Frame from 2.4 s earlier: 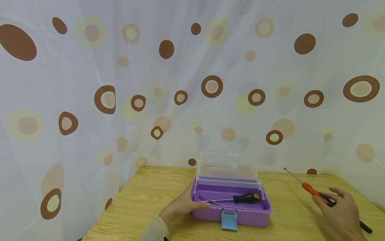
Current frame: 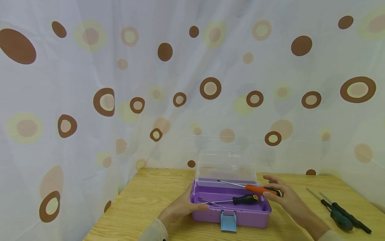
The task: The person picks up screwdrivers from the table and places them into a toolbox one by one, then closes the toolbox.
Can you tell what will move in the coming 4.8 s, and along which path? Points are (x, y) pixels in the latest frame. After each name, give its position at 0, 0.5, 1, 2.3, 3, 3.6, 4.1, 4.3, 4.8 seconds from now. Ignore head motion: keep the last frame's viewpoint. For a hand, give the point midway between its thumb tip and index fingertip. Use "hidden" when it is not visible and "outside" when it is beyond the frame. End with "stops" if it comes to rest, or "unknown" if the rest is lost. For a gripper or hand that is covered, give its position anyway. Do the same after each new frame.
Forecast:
orange-handled screwdriver: (251, 188) (243, 193) (242, 201) hidden hidden hidden hidden hidden hidden
right hand: (264, 185) (254, 189) (252, 193) (261, 180) (263, 180) (273, 181) (286, 184) (295, 186) (306, 185)

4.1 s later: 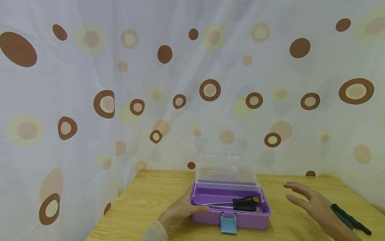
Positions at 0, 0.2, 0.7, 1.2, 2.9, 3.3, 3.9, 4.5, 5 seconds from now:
stubby green screwdriver: (343, 220) (343, 220) (343, 220) (343, 220) hidden hidden (335, 212) (328, 207) (319, 205)
right hand: (286, 186) (294, 187) (306, 186) (320, 190) unknown

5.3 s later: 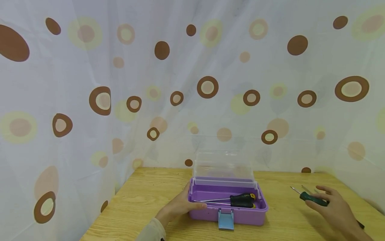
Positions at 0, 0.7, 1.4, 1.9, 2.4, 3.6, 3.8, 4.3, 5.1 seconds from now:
stubby green screwdriver: (308, 197) (289, 195) (260, 192) (254, 196) hidden hidden hidden hidden hidden
right hand: (307, 194) (290, 192) (260, 190) (254, 194) (257, 190) (264, 181) (271, 176) (287, 174) (308, 174)

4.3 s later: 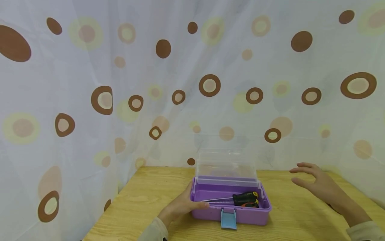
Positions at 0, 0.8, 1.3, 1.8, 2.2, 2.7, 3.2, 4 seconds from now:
right hand: (291, 174) (312, 174) (324, 180) (327, 193) (329, 200) (331, 205) (333, 201) (336, 196)

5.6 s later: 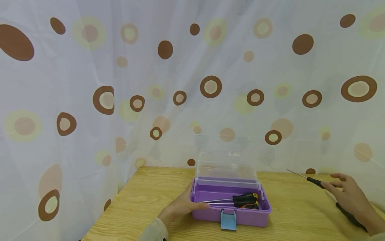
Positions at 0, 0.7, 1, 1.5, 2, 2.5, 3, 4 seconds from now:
thin black screwdriver: (310, 179) (300, 176) (292, 174) (275, 174) (261, 175) (254, 175) (245, 176) (238, 178)
right hand: (324, 181) (315, 173) (306, 172) (289, 172) (274, 173) (267, 172) (257, 173) (253, 170)

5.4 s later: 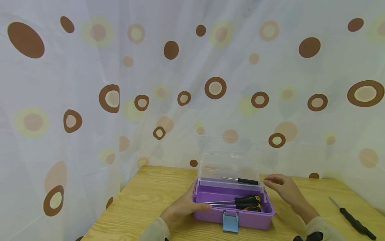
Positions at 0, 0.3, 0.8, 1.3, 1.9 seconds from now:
right hand: (265, 178) (270, 179) (283, 182) (294, 185) (306, 188)

